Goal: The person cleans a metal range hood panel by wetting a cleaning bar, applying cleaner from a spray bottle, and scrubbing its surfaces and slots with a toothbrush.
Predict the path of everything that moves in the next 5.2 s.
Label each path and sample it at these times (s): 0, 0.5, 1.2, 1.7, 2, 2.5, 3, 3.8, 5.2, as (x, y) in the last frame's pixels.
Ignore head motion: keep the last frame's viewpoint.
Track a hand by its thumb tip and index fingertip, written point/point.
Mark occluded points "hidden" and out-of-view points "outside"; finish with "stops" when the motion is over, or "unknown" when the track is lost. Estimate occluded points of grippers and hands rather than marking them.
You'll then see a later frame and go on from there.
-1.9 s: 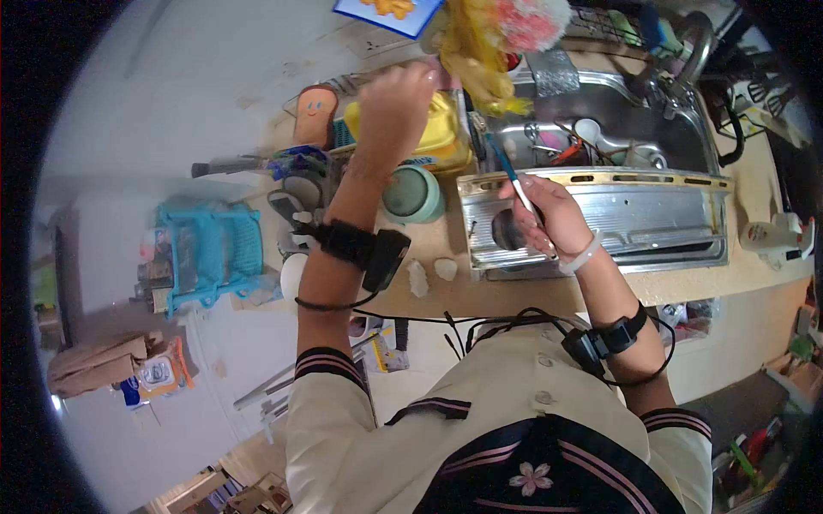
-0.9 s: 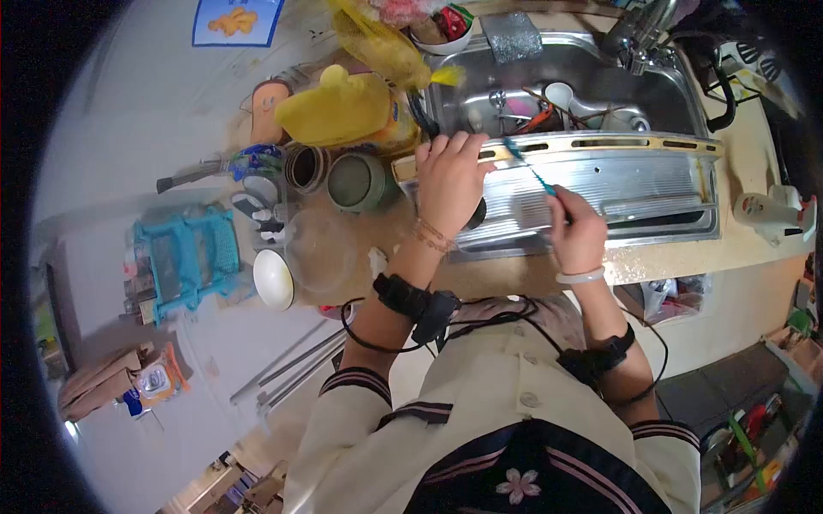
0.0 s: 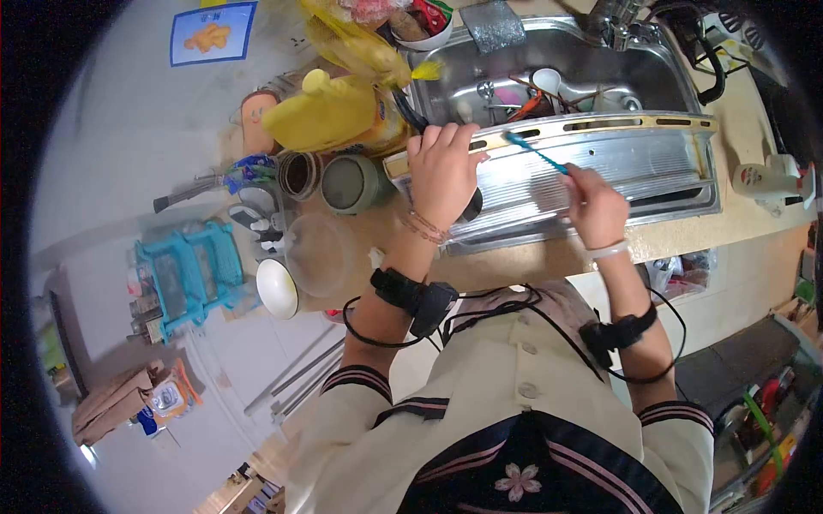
teal toothbrush: (561, 168) (554, 166) hidden hidden hidden (560, 160) (546, 173) (513, 187) (529, 186)
metal range hood panel: (559, 167) (558, 172) (566, 170) (587, 184) (584, 185) (566, 183) (533, 172) (525, 177) (529, 180)
left hand: (481, 155)/(476, 132) (484, 153)/(476, 127) (481, 157)/(473, 128) (476, 161)/(459, 136) (467, 166)/(443, 141) (463, 164)/(446, 138) (460, 161)/(446, 137) (462, 162)/(446, 141) (466, 164)/(450, 143)

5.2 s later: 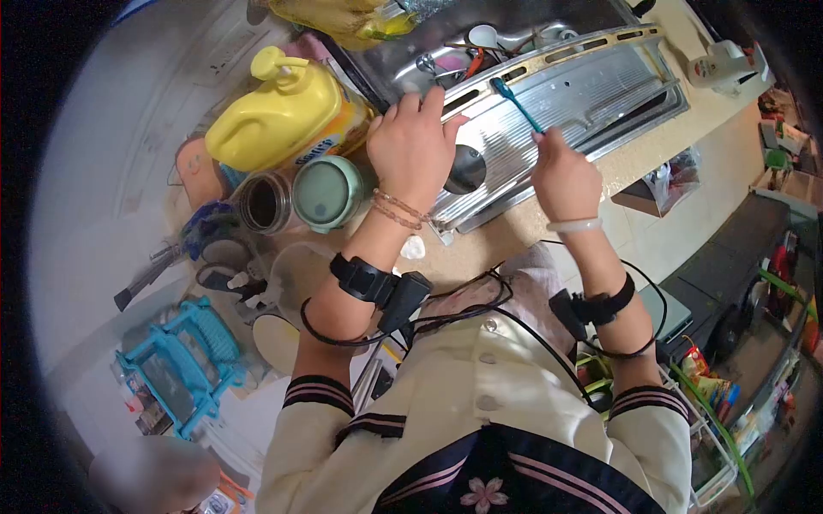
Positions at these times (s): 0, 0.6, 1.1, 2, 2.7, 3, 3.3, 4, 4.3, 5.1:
teal toothbrush: (534, 125) (533, 135) (537, 128) (526, 133) (518, 125) (551, 110) (574, 98) (571, 100) (520, 121) (446, 177)
left hand: (466, 117)/(440, 99) (462, 119)/(439, 101) (469, 118)/(439, 99) (469, 118)/(440, 98) (468, 118)/(439, 98) (466, 116)/(439, 96) (466, 117)/(440, 95) (430, 140)/(409, 113) (426, 146)/(404, 123) (422, 146)/(397, 132)
right hand: (538, 138)/(548, 145) (536, 153)/(539, 156) (531, 149)/(540, 154) (530, 146)/(540, 154) (525, 143)/(534, 149) (552, 122)/(560, 129) (573, 107)/(580, 117) (569, 115)/(574, 127) (520, 136)/(527, 144) (453, 186)/(468, 191)

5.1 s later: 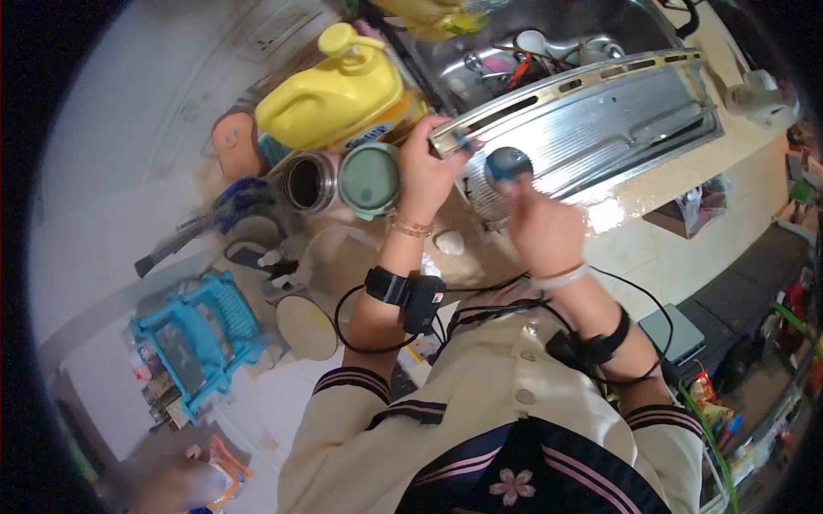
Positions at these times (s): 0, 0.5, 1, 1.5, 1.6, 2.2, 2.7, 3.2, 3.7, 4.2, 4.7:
teal toothbrush: (502, 177) (655, 152) (628, 104) (635, 104) (642, 101) (678, 93) (676, 99) (696, 85) (676, 83) (637, 83) (647, 68)
metal range hood panel: (586, 126) (653, 108) (679, 86) (685, 78) (686, 76) (692, 78) (709, 89) (709, 92) (707, 87) (677, 92) (635, 109)
left hand: (479, 145)/(456, 128) (487, 137)/(468, 101) (592, 93)/(583, 63) (590, 93)/(581, 66) (591, 91)/(582, 64) (584, 92)/(577, 65) (583, 92)/(578, 64) (584, 95)/(577, 66) (586, 95)/(578, 65) (581, 95)/(573, 63) (571, 87)/(562, 61)
right hand: (508, 188)/(520, 194) (657, 163)/(650, 167) (638, 116)/(638, 122) (646, 112)/(645, 116) (655, 108)/(651, 107) (683, 100)/(682, 109) (680, 106)/(681, 115) (700, 89)/(698, 97) (686, 89)/(683, 97) (646, 89)/(645, 91) (656, 72)/(656, 73)

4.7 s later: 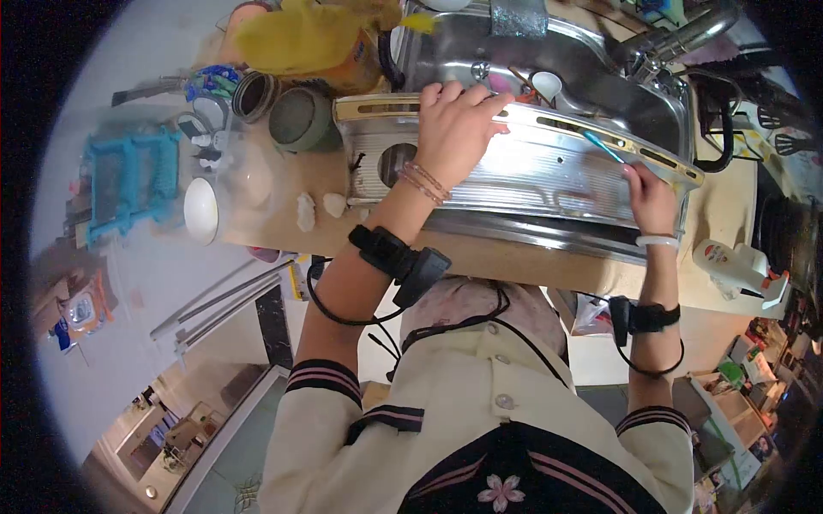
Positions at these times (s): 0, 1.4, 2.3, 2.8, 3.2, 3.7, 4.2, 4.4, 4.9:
teal toothbrush: (620, 161) (592, 175) (189, 305) (87, 364) hidden hidden hidden hidden (53, 346)
left hand: (504, 126)/(509, 99) (511, 135)/(520, 108) (511, 225)/(495, 96) (94, 363)/(79, 357) unknown
right hand: (625, 168)/(628, 171) (593, 177)/(596, 188) (618, 162)/(596, 146) unknown

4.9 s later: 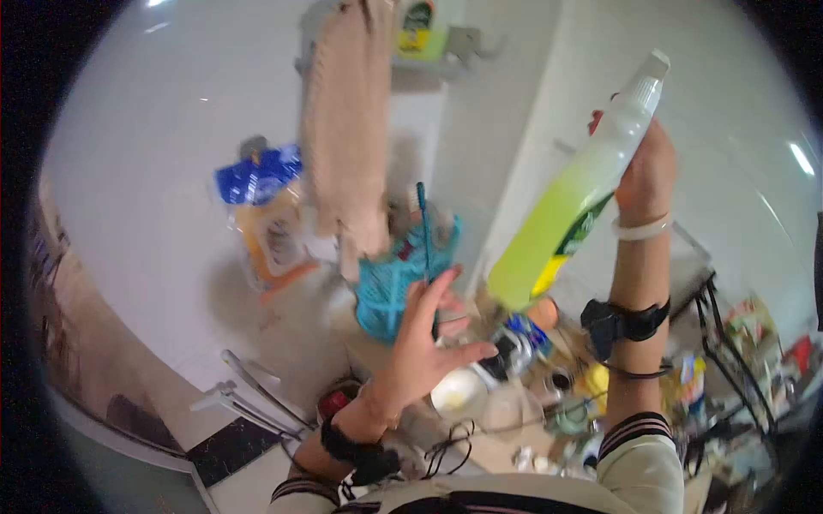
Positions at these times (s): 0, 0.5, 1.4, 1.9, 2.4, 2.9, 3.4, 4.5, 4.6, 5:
teal toothbrush: (430, 270) (545, 417) (607, 496) (613, 478) (631, 472) (639, 479) (643, 484) stops
spray bottle of yellow-green cleaner: (572, 206) (625, 464) outside (626, 509) outside outside outside outside outside outside
left hand: (490, 350)/(459, 271) (578, 499)/(594, 485) (606, 504)/(607, 504) (609, 486)/(610, 489) (630, 479)/(632, 467) (639, 489)/(637, 474) (642, 494)/(642, 480) stops
right hand: (633, 106)/(611, 92) (691, 428)/(685, 397) (658, 487)/(656, 485) (646, 475)/(643, 478) (669, 496)/(667, 494) (658, 488)/(653, 492) (672, 493)/(668, 493) (682, 498)/(676, 501) (682, 500)/(677, 501) (694, 504)/(690, 505)

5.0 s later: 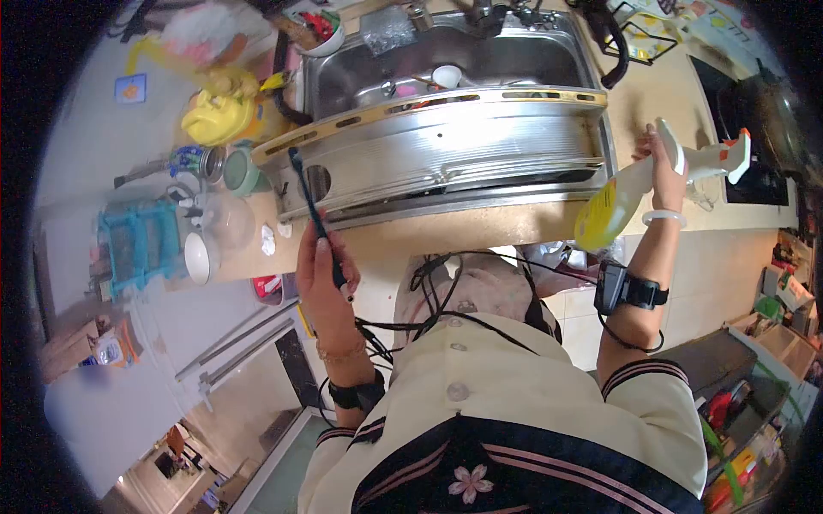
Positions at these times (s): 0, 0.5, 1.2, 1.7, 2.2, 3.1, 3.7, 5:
teal toothbrush: (318, 222) (329, 201) (407, 185) (456, 157) (409, 153) (448, 151) (499, 146) (504, 147)
spray bottle of yellow-green cleaner: (617, 199) (664, 123) stops
left hand: (323, 241)/(319, 213) (344, 214)/(349, 203) (415, 198)/(417, 186) (303, 144)/(300, 115) (358, 130)/(361, 102) stops
right hand: (652, 130)/(646, 131) (676, 90)/(694, 86) (435, 207)/(421, 199) (451, 170)/(454, 181) (416, 174)/(411, 146) (447, 167)/(453, 152) (494, 155)/(500, 147) (498, 161)/(505, 147)

